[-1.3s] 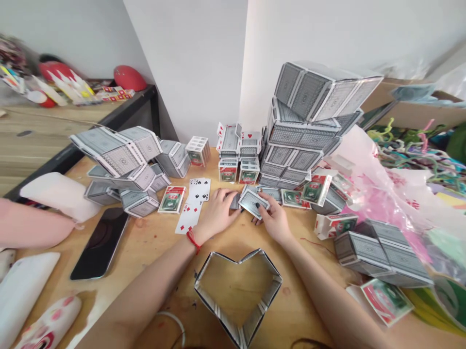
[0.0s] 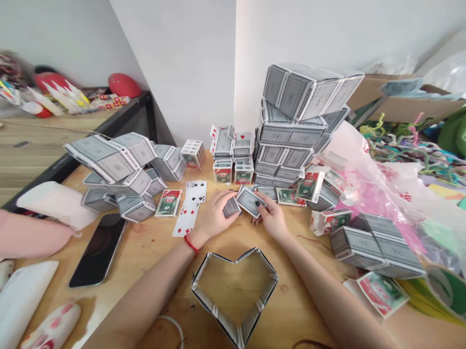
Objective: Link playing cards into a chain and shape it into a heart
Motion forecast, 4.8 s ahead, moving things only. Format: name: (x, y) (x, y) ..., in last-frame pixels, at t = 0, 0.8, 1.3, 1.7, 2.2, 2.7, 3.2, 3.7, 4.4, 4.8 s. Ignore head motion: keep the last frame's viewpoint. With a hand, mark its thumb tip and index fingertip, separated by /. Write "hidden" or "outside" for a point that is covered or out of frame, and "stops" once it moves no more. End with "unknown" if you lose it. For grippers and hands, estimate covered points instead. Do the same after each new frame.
folded grey-backed playing card: (231, 207) (237, 215) (237, 212) (237, 214) (240, 218) (238, 214) (238, 217) (239, 216) (241, 217) (244, 219)
folded grey-backed playing card: (250, 202) (253, 211) (252, 210) (254, 211) (256, 215) (253, 212) (252, 215) stops
left hand: (238, 212)/(239, 195) (244, 220)/(248, 205) (244, 220)/(243, 202) (245, 221)/(244, 205) (247, 228)/(247, 212) (247, 223)/(247, 204) (249, 226)/(247, 207) (248, 225)/(250, 207) (250, 227)/(252, 207) (253, 228)/(254, 207)
right hand: (257, 204)/(253, 193) (257, 205)/(250, 202) (257, 204)/(250, 202) (258, 203)/(250, 202) stops

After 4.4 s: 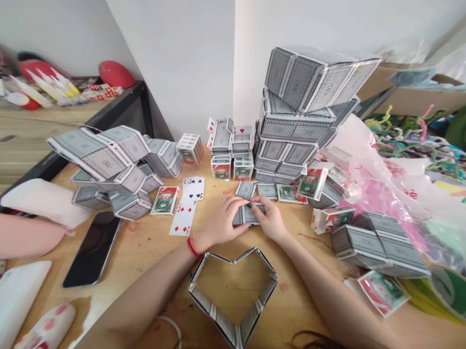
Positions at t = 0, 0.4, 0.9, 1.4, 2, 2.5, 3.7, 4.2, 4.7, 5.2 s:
folded grey-backed playing card: (240, 215) (243, 217) (230, 201) (229, 199) (230, 199) (229, 199) (230, 201) stops
folded grey-backed playing card: (250, 214) (250, 215) (237, 199) (234, 196) (236, 197) stops
folded grey-backed playing card: (267, 190) (267, 190) (267, 190) (267, 190) (267, 190) (267, 190) (265, 191) (264, 191) (261, 196) (259, 197)
left hand: (249, 225)/(252, 205) (252, 227)/(253, 206) (237, 208)/(234, 192) (232, 205)/(231, 191) (232, 206)/(230, 189) (232, 206)/(230, 189) (233, 207)/(233, 192) stops
right hand: (253, 206)/(250, 204) (251, 207)/(250, 203) (250, 208)/(242, 195) (248, 210)/(241, 199) (251, 206)/(248, 190) (249, 202)/(254, 187) (261, 197)/(265, 187) (268, 204)/(262, 190) (259, 199)/(267, 191) (257, 201)/(263, 186)

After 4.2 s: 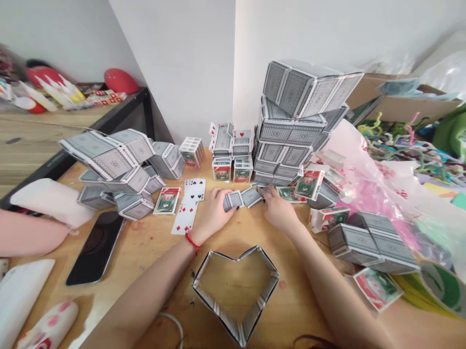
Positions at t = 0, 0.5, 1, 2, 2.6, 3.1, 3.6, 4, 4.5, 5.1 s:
left hand: (233, 207)/(234, 194) (234, 208)/(234, 195) (234, 208)/(234, 196) (231, 205)/(230, 191) (232, 206)/(232, 191) (234, 205)/(233, 190) (241, 214)/(241, 195) (241, 213)/(240, 191) (239, 209)/(237, 190) (237, 209)/(235, 189)
right hand: (267, 204)/(261, 191) (258, 200)/(265, 192) (257, 202)/(261, 187) (246, 203)/(249, 190) (255, 199)/(251, 197) (255, 198)/(258, 185) (249, 200)/(257, 193) (251, 202)/(258, 191) (250, 202)/(256, 192) (250, 202)/(254, 193)

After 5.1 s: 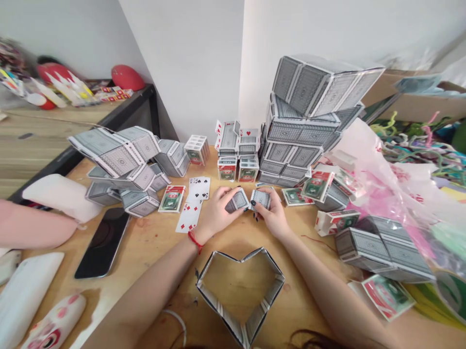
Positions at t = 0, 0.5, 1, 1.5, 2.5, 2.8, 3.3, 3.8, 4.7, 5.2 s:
folded grey-backed playing card: (236, 202) (238, 204) (236, 201) (237, 201) (239, 206) (239, 208) (240, 209) (239, 208) (241, 212) (241, 213)
folded grey-backed playing card: (261, 199) (261, 199) (261, 201) (260, 201) (258, 203) (258, 204) (257, 205) (256, 206) (257, 211) (258, 212)
left hand: (242, 209)/(241, 189) (245, 212)/(245, 192) (243, 209)/(241, 189) (242, 209)/(242, 189) (243, 214)/(246, 194) (246, 217)/(247, 196) (250, 219)/(247, 199) (249, 218)/(246, 198) (251, 223)/(250, 201) (250, 225)/(250, 203)
right hand: (255, 203)/(260, 193) (254, 205)/(260, 192) (252, 206)/(261, 194) (251, 206)/(260, 192) (250, 207)/(256, 195) (251, 207)/(255, 196) (251, 206)/(251, 198) (250, 206)/(248, 197) (252, 205)/(251, 201) (254, 205)/(253, 201)

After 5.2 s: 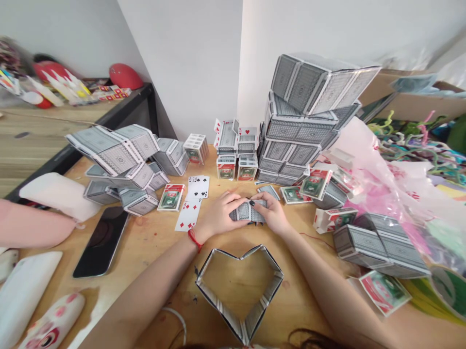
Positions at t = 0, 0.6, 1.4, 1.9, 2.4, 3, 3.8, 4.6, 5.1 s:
left hand: (249, 223)/(249, 202) (250, 222)/(251, 200) (251, 220)/(250, 198) (250, 219)/(248, 194) (250, 218)/(250, 195) (249, 221)/(249, 194) (207, 202)/(208, 189) (204, 198)/(204, 197) (203, 195)/(205, 193)

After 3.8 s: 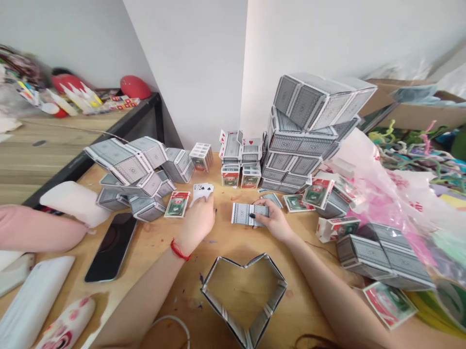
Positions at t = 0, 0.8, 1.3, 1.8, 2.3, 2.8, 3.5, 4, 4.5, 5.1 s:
folded grey-backed playing card: (240, 213) (239, 216) (239, 216) (244, 209) (240, 211) (234, 198) (234, 200) stops
folded grey-backed playing card: (258, 215) (258, 217) (258, 217) (260, 214) (256, 217) (247, 213) (233, 219) (234, 221) stops
black spades playing card: (205, 192) (206, 192) (205, 191) (226, 205) (237, 208) (245, 207) (256, 207) (260, 205) stops
left hand: (212, 209)/(213, 196) (209, 205)/(209, 204) (208, 202)/(210, 200) (220, 200)/(224, 195) (236, 202)/(244, 207) (236, 202)/(238, 203) (234, 204)/(230, 188) (235, 205)/(230, 192) stops
right hand: (254, 215)/(255, 206) (252, 217)/(253, 208) (252, 218)/(253, 208) (257, 214)/(261, 191) (256, 213)/(257, 211) (258, 209)/(255, 210) (260, 211)/(264, 196) (264, 208)/(272, 204) (264, 207)/(270, 202) (265, 207)/(269, 201)

